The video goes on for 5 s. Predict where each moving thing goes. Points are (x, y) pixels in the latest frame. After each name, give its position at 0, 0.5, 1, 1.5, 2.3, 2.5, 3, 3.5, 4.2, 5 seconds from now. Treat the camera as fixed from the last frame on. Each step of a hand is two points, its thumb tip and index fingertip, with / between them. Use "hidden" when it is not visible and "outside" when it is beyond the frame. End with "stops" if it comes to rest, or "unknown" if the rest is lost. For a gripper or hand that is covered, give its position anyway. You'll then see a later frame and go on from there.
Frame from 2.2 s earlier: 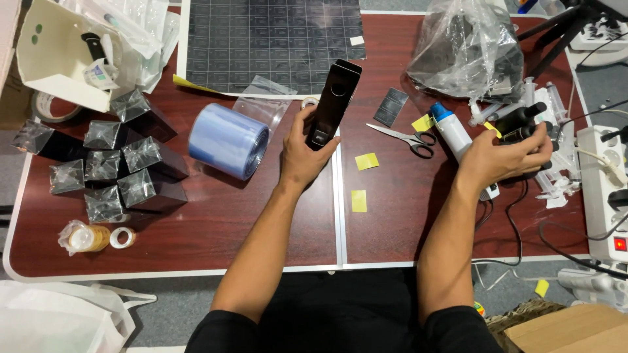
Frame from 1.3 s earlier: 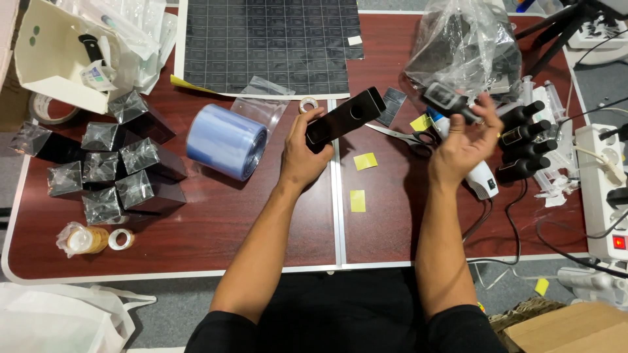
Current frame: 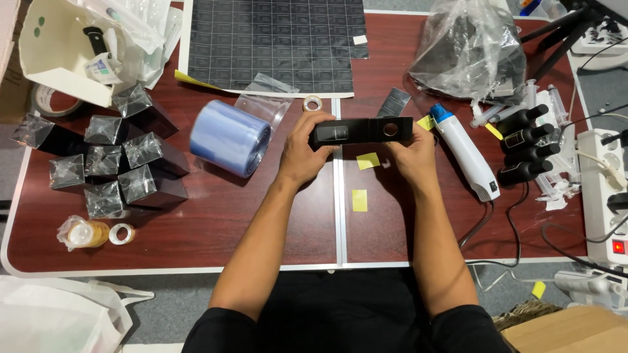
left hand: (341, 147)/(335, 120) (343, 148)/(336, 120) (341, 145)/(334, 118) (346, 152)/(331, 130) (352, 140)/(348, 139) (353, 140)/(349, 137) (355, 142)/(353, 120) (348, 139)/(350, 128) (361, 140)/(357, 138) (352, 135)/(349, 133)
right hand: (381, 140)/(387, 131) (379, 138)/(389, 142) (377, 152)/(367, 134) (373, 127)/(380, 119) (368, 136)/(383, 126) (374, 131)/(381, 117) (367, 125)/(370, 114) (354, 124)/(354, 118) (360, 125)/(359, 119) (359, 124)/(356, 118)

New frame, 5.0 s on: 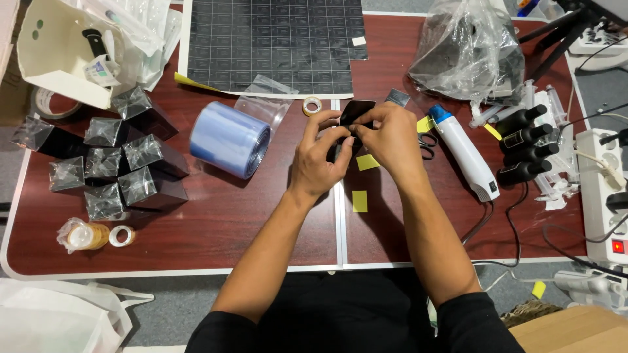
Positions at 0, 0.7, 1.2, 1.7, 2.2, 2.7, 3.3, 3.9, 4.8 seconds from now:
left hand: (351, 137)/(348, 135) (356, 143)/(347, 136) (357, 146)/(343, 115) (347, 135)/(336, 128) (357, 144)/(352, 137) (361, 144)/(354, 140) (360, 145)/(350, 146) stops
right hand: (358, 126)/(355, 120) (358, 127)/(356, 118) (370, 115)/(372, 110) (358, 134)/(367, 109) (356, 146)/(362, 137) (359, 143)/(361, 141) (368, 134)/(365, 128) (363, 125)/(365, 120) (358, 127)/(376, 117)

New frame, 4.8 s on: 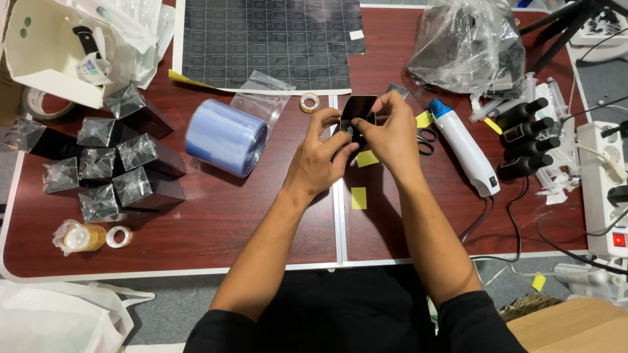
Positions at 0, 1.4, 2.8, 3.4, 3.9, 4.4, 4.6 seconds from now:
black carton box: (355, 122) (355, 123) (352, 123) (345, 123) (356, 128) (348, 133) (347, 132)
left hand: (358, 144)/(348, 144) (345, 155)/(334, 107) (351, 152)/(337, 120) (344, 140)/(342, 128) (354, 142)/(342, 123) (353, 142)/(345, 125) (350, 139)/(343, 125)
right hand: (357, 123)/(375, 113) (348, 155)/(351, 137) (346, 145)/(356, 131) (353, 136)/(348, 124) (375, 117)/(359, 132) (356, 125)/(366, 133) (340, 143)/(358, 115)

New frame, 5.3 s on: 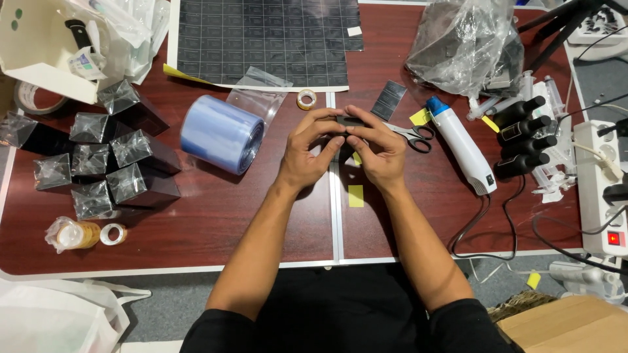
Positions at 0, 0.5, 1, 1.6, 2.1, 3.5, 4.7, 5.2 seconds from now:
black carton box: (347, 130) (346, 132) (347, 131) (321, 114) (353, 118) (295, 124) (321, 137) (323, 122)
blue shrink film roll: (222, 134) (222, 134) (222, 134) (222, 134) (222, 134) (223, 134) (240, 126) (242, 125)
left hand: (342, 136)/(346, 129) (349, 146)/(352, 138) (345, 150)/(345, 139) (317, 130)/(307, 96) (301, 120)/(303, 97) (327, 137)/(292, 103) (344, 138)/(316, 110) (316, 136)/(317, 88)
right hand: (348, 136)/(348, 126) (354, 139)/(350, 132) (346, 144)/(349, 140) (349, 140)/(364, 106) (344, 139)/(373, 96) (317, 102)/(289, 87) (338, 160)/(329, 141) (329, 163)/(332, 157)

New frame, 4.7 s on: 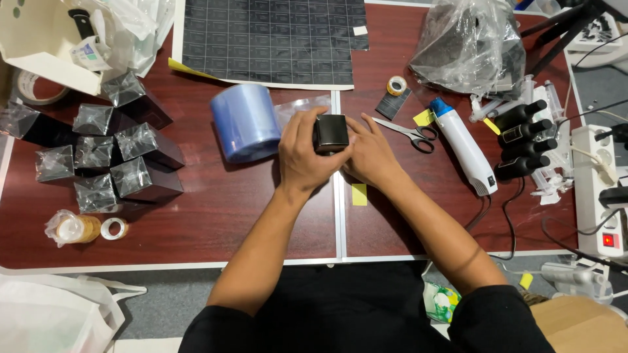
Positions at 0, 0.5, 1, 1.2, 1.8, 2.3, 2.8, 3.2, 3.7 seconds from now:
black carton box: (331, 134) (331, 120) (332, 122) (328, 123) (331, 124) (327, 127) (320, 131) stops
left hand: (353, 136)/(326, 107) (323, 133)/(328, 86) (324, 140)/(333, 110) (315, 137)/(332, 112) (325, 138)/(324, 105) (310, 146)/(304, 103) (294, 133)/(304, 111) (291, 129)/(302, 115) (299, 142)/(299, 103)
right hand: (342, 158)/(333, 139) (335, 161)/(338, 155) (336, 161)/(342, 158) (339, 162)/(345, 159) (346, 160)/(348, 159) (353, 151)/(364, 103) (341, 152)/(346, 114) (354, 149)/(356, 126) (346, 148)/(352, 116)

